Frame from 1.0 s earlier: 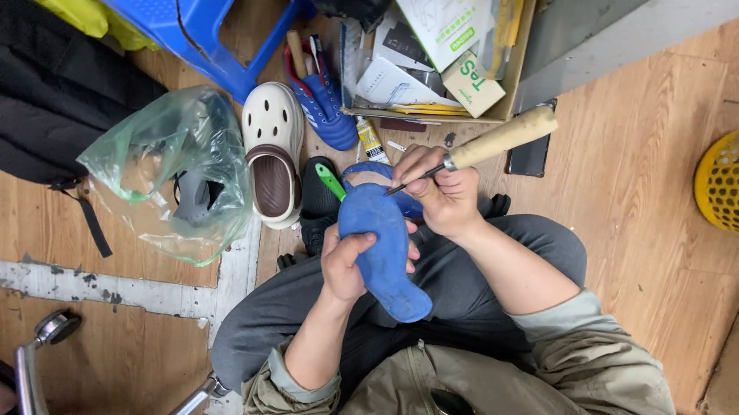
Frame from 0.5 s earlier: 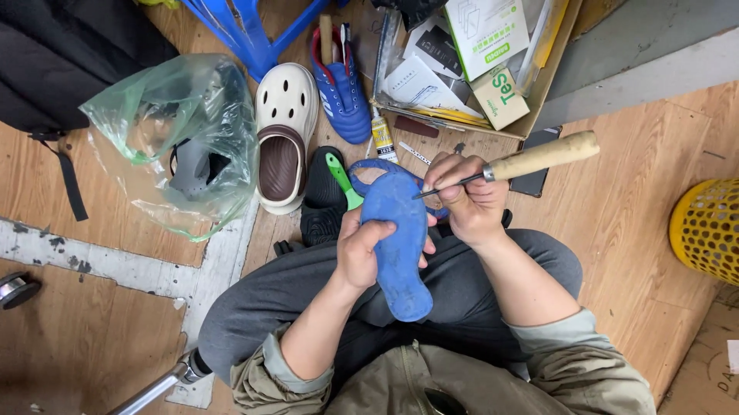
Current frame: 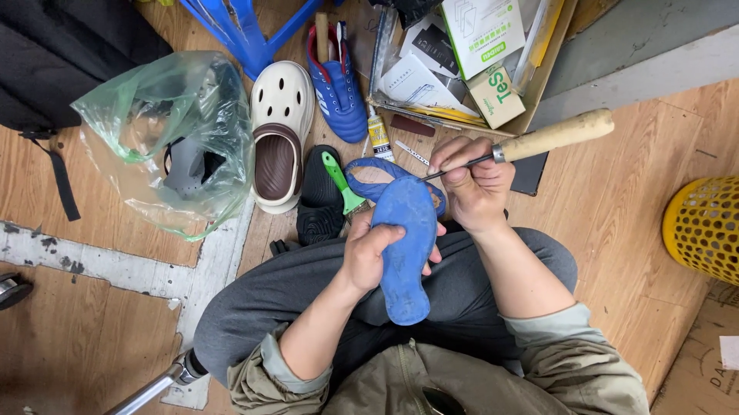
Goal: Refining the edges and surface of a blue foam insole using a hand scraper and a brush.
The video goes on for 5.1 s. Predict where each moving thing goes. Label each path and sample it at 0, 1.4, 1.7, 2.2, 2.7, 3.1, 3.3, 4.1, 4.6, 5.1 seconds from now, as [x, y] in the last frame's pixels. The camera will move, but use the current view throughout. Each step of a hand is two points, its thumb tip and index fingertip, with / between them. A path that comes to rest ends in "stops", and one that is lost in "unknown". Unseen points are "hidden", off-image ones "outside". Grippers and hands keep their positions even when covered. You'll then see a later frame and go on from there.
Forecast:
blue foam insole: [404, 247] [401, 256] [400, 260] [399, 269] [400, 265] [402, 265] [403, 262] [407, 257] stops
wooden-handled hand scraper: [522, 146] [527, 140] [528, 137] [526, 142] [524, 136] [520, 134] [523, 127] [519, 118] [518, 122] [539, 127]
left hand: [407, 227]/[425, 224] [402, 231]/[424, 231] [402, 233]/[427, 235] [401, 238]/[430, 242] [401, 239]/[429, 238] [404, 238]/[429, 236] [406, 239]/[430, 238] [413, 234]/[429, 242] [434, 241]/[435, 248] [425, 233]/[426, 240]
right hand: [455, 168]/[450, 171] [458, 169]/[451, 174] [460, 172]/[455, 175] [463, 183]/[457, 185] [463, 178]/[456, 180] [463, 180]/[456, 185] [464, 174]/[456, 179] [463, 168]/[455, 174] [463, 167]/[455, 175] [479, 168]/[468, 171]

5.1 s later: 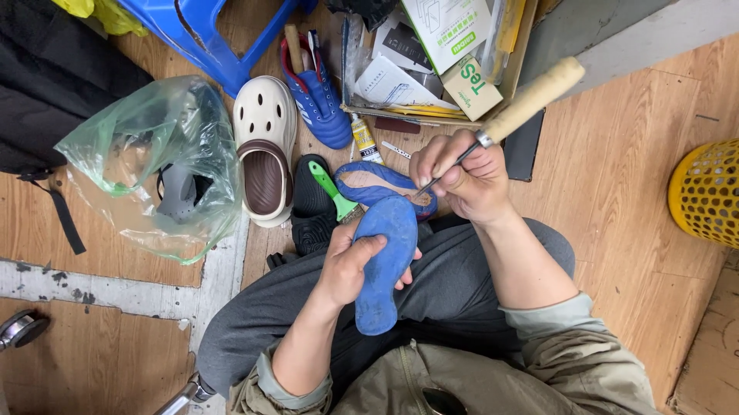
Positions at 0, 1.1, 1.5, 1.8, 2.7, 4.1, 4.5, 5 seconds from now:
blue foam insole: [383, 263] [374, 259] [374, 260] [375, 258] [377, 259] [378, 262] [374, 255] [373, 250]
wooden-handled hand scraper: [502, 123] [495, 150] [492, 149] [495, 151] [492, 149] [489, 146] [491, 178] [489, 172]
left hand: [399, 241]/[401, 247] [377, 232]/[389, 238] [384, 238]/[390, 245] [379, 230]/[386, 238] [378, 230]/[389, 243] [381, 232]/[391, 246] [384, 228]/[387, 238] [370, 224]/[384, 231]
right hand: [446, 171]/[438, 174] [429, 179]/[423, 181] [430, 185]/[421, 187] [427, 180]/[421, 180] [428, 183]/[423, 185] [428, 179]/[422, 181] [422, 199]/[417, 199] [419, 185]/[411, 188]

